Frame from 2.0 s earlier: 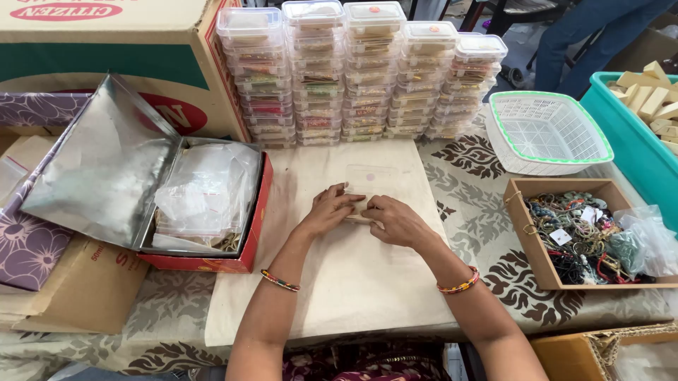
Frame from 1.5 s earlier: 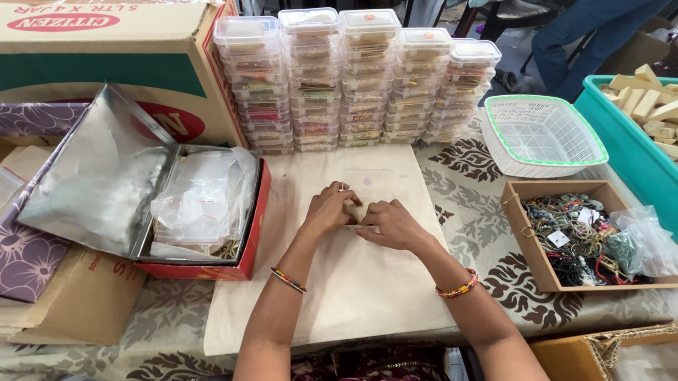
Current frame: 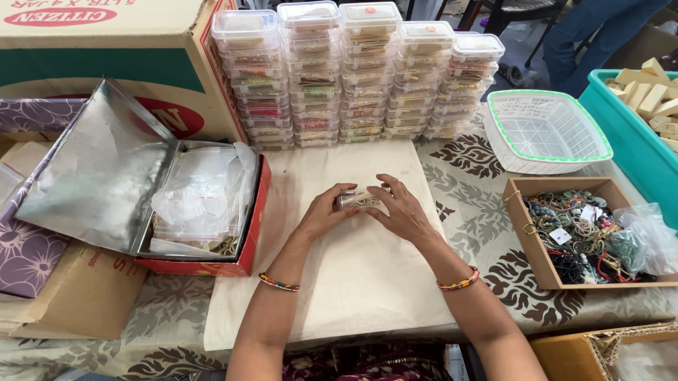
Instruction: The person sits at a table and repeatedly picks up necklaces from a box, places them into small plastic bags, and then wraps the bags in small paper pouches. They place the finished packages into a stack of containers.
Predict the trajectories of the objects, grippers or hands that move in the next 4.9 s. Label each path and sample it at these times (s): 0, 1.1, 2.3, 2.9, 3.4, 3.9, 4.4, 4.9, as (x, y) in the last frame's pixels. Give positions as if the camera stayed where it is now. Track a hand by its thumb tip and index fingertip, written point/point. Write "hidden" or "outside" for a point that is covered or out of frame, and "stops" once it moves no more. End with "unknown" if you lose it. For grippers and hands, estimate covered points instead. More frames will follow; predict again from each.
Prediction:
left hand: (359, 211)/(356, 187) (358, 209)/(355, 190) (348, 208)/(342, 186) (350, 214)/(342, 182) (350, 216)/(346, 188) (348, 229)/(354, 192) (356, 200)/(348, 185) (351, 194)/(352, 188)
right hand: (367, 210)/(371, 190) (370, 212)/(382, 188) (374, 201)/(385, 186) (373, 201)/(386, 177) (376, 202)/(375, 183) (379, 212)/(381, 195) (371, 205)/(368, 185) (375, 196)/(370, 183)

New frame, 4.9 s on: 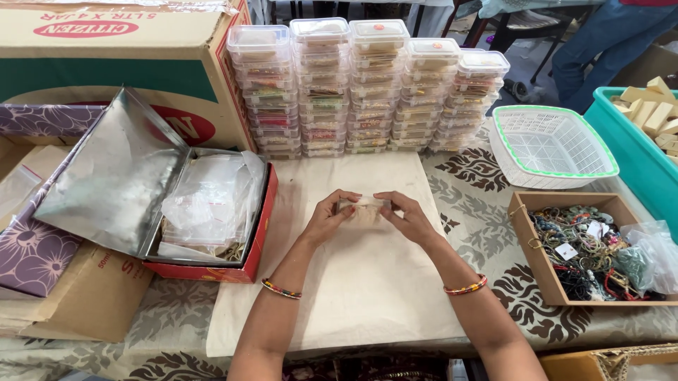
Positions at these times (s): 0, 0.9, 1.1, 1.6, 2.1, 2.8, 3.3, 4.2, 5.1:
small clear plastic container with red sticker: (366, 208) (492, 47) (490, 48) (491, 55) stops
grey cord necklace with beads: hidden hidden hidden hidden hidden (424, 166) (387, 229) (358, 226) (364, 223)
gold beaded chain: hidden hidden hidden hidden hidden hidden hidden (551, 212) (500, 238)
left hand: (356, 207)/(357, 201) (354, 213)/(354, 193) (356, 215)/(356, 196) (356, 217)/(355, 201) (353, 216)/(352, 204) (379, 228)/(371, 193) (351, 198)/(358, 198) (316, 188)/(318, 184) (293, 184)/(296, 177)
right hand: (380, 210)/(375, 197) (522, 59)/(516, 43) (514, 62)/(510, 51) (574, 167)/(583, 152) (600, 217)/(602, 214) (408, 171)/(404, 169) (436, 226)/(431, 207) (535, 144)/(529, 139) (486, 253)/(480, 242)

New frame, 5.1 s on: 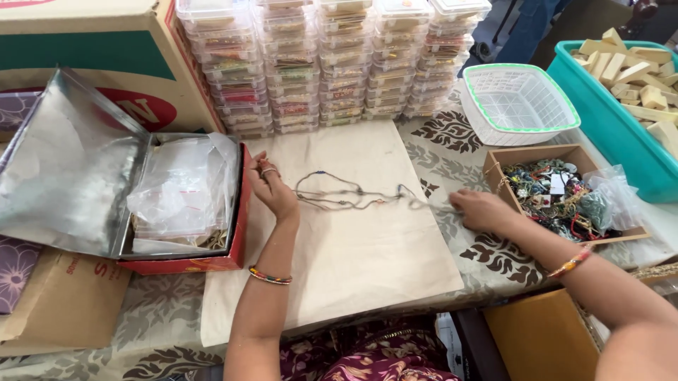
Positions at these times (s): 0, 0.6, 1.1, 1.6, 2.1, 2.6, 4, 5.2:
grey cord necklace with beads: (344, 195) (356, 196) (336, 201) (348, 196) (333, 191) (346, 191) (322, 178) (333, 170)
gold beaded chain: (477, 197) (487, 195) (497, 194) stops
left hand: (267, 162)/(269, 153) (347, 188)/(346, 189) (296, 156)/(300, 135) (344, 182)/(349, 193) (321, 162)/(323, 147) (337, 166)/(349, 170) (303, 150)/(310, 144) (322, 152)/(334, 163)
right hand: (464, 213)/(458, 203) (414, 181)/(407, 138) (341, 184)/(336, 180) (357, 170)/(365, 167) (337, 195)/(336, 191) (351, 157)/(352, 154) (324, 177)/(324, 172) (342, 154)/(346, 152)

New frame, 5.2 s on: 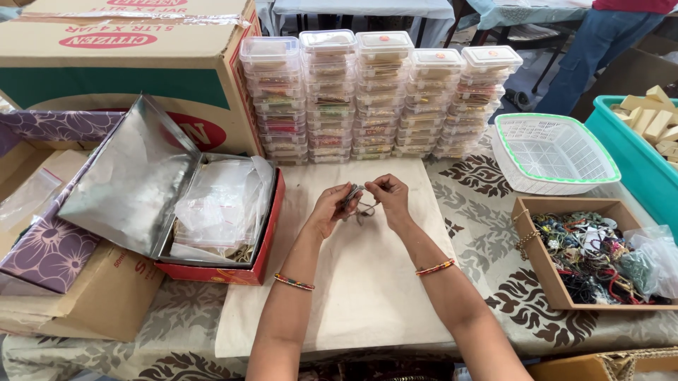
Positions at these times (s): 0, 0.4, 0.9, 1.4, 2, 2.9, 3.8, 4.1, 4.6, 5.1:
grey cord necklace with beads: (358, 201) (341, 192) (351, 190) (358, 203) (337, 182) (350, 203) (349, 204) (343, 203) (350, 196) (374, 187)
small clear zip bag: hidden hidden hidden hidden hidden hidden hidden hidden (332, 159) (347, 202)
left hand: (348, 183)/(359, 195) (339, 179)/(335, 168) (343, 178)/(352, 170) (352, 184)/(360, 201) (340, 199)/(336, 174) (347, 199)/(346, 199) (342, 194)/(340, 197) (334, 188)/(315, 185) (332, 176)/(338, 161) (342, 208)/(340, 194)
right hand: (368, 187)/(372, 185) (354, 201)/(353, 195) (359, 190)/(360, 190) (367, 188)/(372, 180) (349, 207)/(344, 199) (358, 202)/(360, 195) (368, 188)/(348, 193) (350, 196)/(344, 193) (355, 189)/(351, 186) (379, 182)/(381, 178)

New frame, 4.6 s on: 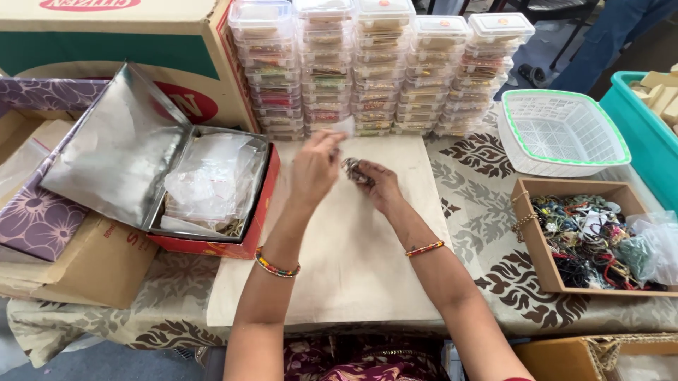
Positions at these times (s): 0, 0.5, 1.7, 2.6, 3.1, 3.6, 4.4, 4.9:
grey cord necklace with beads: (357, 171) (382, 163) (364, 191) (357, 199) (361, 201) (358, 182) stops
small clear zip bag: (339, 131) (354, 178) (352, 182) (352, 183) stops
left hand: (339, 150)/(345, 134) (349, 184)/(347, 169) (345, 181)/(349, 177) (343, 181)/(346, 172) (342, 177)/(348, 174) (347, 184)/(352, 171) (352, 187)/(357, 174) (345, 184)/(354, 171)
right hand: (362, 164)/(359, 162) (388, 158)/(390, 154) (362, 188)/(357, 178) (353, 195)/(346, 177) (358, 196)/(352, 187) (359, 173)/(362, 169) (361, 177)/(369, 172) (354, 188)/(359, 179)

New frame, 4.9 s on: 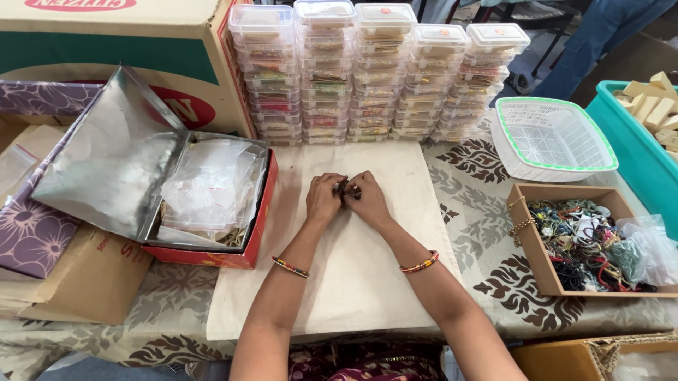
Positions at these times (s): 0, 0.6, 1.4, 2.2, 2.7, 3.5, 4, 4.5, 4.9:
grey cord necklace with beads: (347, 189) (343, 182) (345, 190) (341, 182) (349, 170) (348, 198) (350, 192) (354, 185) (368, 192)
small clear zip bag: (346, 195) (342, 187) (343, 185) (341, 182) (350, 168) (348, 191) (350, 187) (354, 179) (364, 185)
left hand: (337, 192)/(345, 178) (330, 189)/(340, 174) (337, 191)/(349, 179) (332, 184)/(333, 174) (343, 160)/(345, 156) (348, 167)/(352, 165) (350, 170)/(353, 166) (356, 171)/(358, 170) (358, 186)/(362, 163)
right hand: (347, 196)/(351, 187) (342, 187)/(350, 175) (348, 184)/(355, 178) (348, 183)/(354, 174) (358, 169)/(361, 157) (358, 195)/(357, 185) (356, 203)/(355, 187) (367, 171)/(367, 157) (372, 175)/(371, 170)

